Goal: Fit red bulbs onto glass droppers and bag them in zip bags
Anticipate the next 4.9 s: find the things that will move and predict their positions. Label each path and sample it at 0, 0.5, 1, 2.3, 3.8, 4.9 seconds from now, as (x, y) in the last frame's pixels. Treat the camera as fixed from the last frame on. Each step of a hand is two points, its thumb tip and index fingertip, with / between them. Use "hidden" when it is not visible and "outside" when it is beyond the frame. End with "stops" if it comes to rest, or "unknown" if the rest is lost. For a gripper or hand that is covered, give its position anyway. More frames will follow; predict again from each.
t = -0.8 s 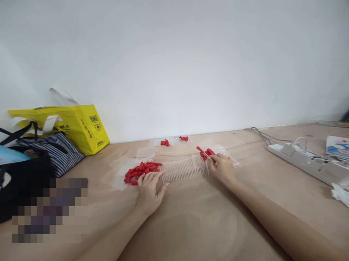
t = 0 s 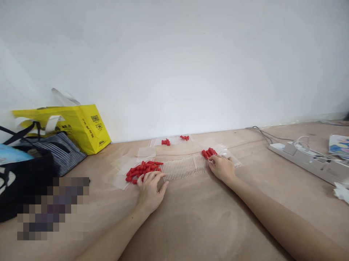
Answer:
red rubber bulb: (204, 154) (198, 157) (203, 154) hidden hidden hidden
glass dropper tube: hidden hidden hidden (204, 163) (178, 185) (182, 183)
left hand: (165, 182)/(166, 177) (166, 182)/(167, 179) (166, 182)/(168, 180) (159, 162)/(161, 164) (171, 184)/(173, 187) (174, 189)/(174, 184)
right hand: (211, 162)/(210, 162) (209, 162)/(208, 165) (208, 160)/(211, 164) (205, 162)/(204, 162) (186, 186)/(181, 187) (185, 184)/(181, 186)

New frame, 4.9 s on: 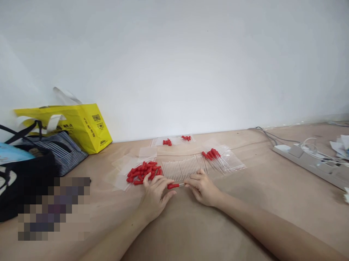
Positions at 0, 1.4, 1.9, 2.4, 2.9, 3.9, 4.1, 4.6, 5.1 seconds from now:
red rubber bulb: (173, 186) (205, 154) (205, 155) hidden hidden hidden hidden hidden hidden
glass dropper tube: (184, 185) (212, 161) hidden hidden hidden hidden hidden hidden hidden
red rubber bulb: hidden hidden hidden hidden (179, 193) (174, 189) (174, 185) (175, 186) (177, 189)
left hand: (176, 191)/(176, 185) (169, 185)/(164, 182) (160, 178)/(158, 175) (160, 175)/(159, 177) (172, 193)/(174, 194) (174, 188)/(176, 190) (174, 186)/(177, 186) (174, 186)/(178, 186) (178, 188)/(180, 191)
right hand: (188, 186)/(183, 188) (219, 161)/(214, 159) (211, 161)/(213, 163) (209, 165)/(210, 168) (210, 167)/(211, 167) (189, 188)/(192, 188) (189, 184)/(190, 186) (188, 186)/(184, 187) (188, 188)/(183, 188)

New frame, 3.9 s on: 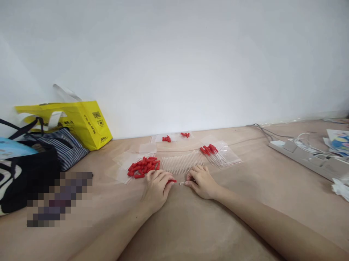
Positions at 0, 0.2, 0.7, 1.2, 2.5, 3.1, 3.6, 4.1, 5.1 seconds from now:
red rubber bulb: (172, 181) (173, 178) (173, 178) (175, 181) (171, 182) (170, 181) (201, 152) stops
glass dropper tube: (184, 183) (183, 178) (182, 178) (182, 180) (181, 180) (180, 179) (207, 157) (207, 158) (208, 160)
left hand: (172, 181)/(175, 183) (172, 179)/(175, 179) (172, 179)/(177, 179) (176, 180)/(178, 183) (176, 181)/(176, 183) (176, 180)/(178, 181) (162, 173)/(163, 171) (158, 170)/(157, 167) (157, 171)/(159, 172)
right hand: (187, 181)/(189, 181) (187, 177)/(187, 179) (185, 179)/(182, 180) (186, 181)/(181, 181) (186, 180)/(183, 183) (183, 179)/(179, 181) (205, 156)/(205, 158) (196, 161)/(197, 165) unknown

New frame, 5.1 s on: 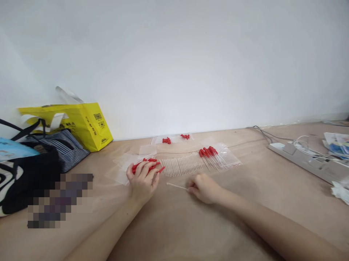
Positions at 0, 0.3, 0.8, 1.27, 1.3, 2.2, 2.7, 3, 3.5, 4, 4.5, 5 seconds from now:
red rubber bulb: (161, 170) (173, 188) (174, 195) (173, 178) (173, 178) (175, 186) (173, 182) (174, 184) (173, 188) (173, 184) (202, 154) (200, 153)
glass dropper tube: hidden (186, 187) (188, 179) (181, 176) (181, 177) (182, 184) (183, 181) (183, 182) (183, 186) (183, 183) (207, 160) hidden
left hand: (158, 173)/(159, 174) (164, 189)/(169, 188) (170, 194)/(176, 194) (172, 180)/(174, 180) (172, 180)/(174, 180) (178, 184)/(182, 185) (173, 183)/(174, 181) (176, 183)/(178, 183) (179, 187)/(178, 189) (176, 184)/(179, 183) (161, 173)/(162, 172) (155, 172)/(154, 167)

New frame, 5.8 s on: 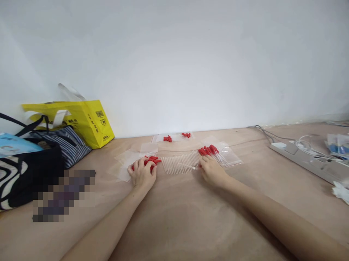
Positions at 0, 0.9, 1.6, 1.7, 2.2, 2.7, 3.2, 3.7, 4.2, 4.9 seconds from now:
red rubber bulb: hidden (170, 185) (175, 181) (175, 182) (176, 185) (175, 182) (187, 158) (200, 152) stops
glass dropper tube: (188, 166) (187, 180) (183, 181) (183, 182) (183, 184) (183, 181) (195, 163) hidden hidden (206, 160)
left hand: (154, 166)/(154, 166) (173, 185)/(174, 187) (177, 182)/(177, 183) (177, 182)/(177, 184) (180, 185)/(178, 189) (182, 186)/(179, 184) (172, 180)/(169, 168) (164, 174)/(162, 171) (162, 169)/(161, 168) (172, 182)/(176, 181)
right hand: (200, 167)/(200, 168) (191, 179)/(194, 180) (189, 183)/(186, 184) (189, 183)/(186, 185) (189, 184)/(185, 187) (187, 182)/(184, 185) (198, 167)/(196, 167) (204, 158)/(202, 159) (201, 157)/(202, 159) (196, 179)/(197, 180)

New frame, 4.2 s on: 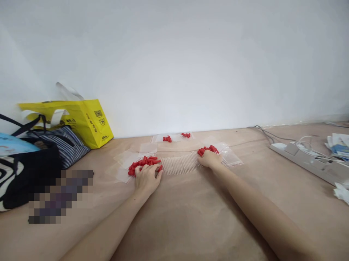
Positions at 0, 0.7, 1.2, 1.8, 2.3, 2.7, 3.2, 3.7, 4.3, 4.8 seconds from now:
red rubber bulb: hidden (172, 182) (169, 177) (171, 177) (173, 181) (174, 184) (172, 183) (173, 181) (177, 168) (198, 153)
glass dropper tube: hidden (188, 177) (185, 180) (182, 178) (182, 180) (182, 182) (182, 182) (181, 180) (188, 171) (204, 159)
left hand: (161, 170)/(160, 168) (172, 183)/(176, 182) (170, 179)/(171, 179) (172, 179)/(173, 179) (176, 182)/(176, 185) (178, 183)/(178, 187) (175, 184)/(176, 185) (177, 181)/(177, 182) (173, 180)/(171, 165) (156, 168)/(154, 164)
right hand: (201, 158)/(202, 160) (196, 180)/(197, 181) (189, 180)/(192, 181) (188, 178)/(188, 181) (188, 180)/(188, 184) (186, 181)/(184, 186) (186, 180)/(186, 187) (185, 179)/(185, 187) (194, 172)/(193, 174) (203, 158)/(205, 162)

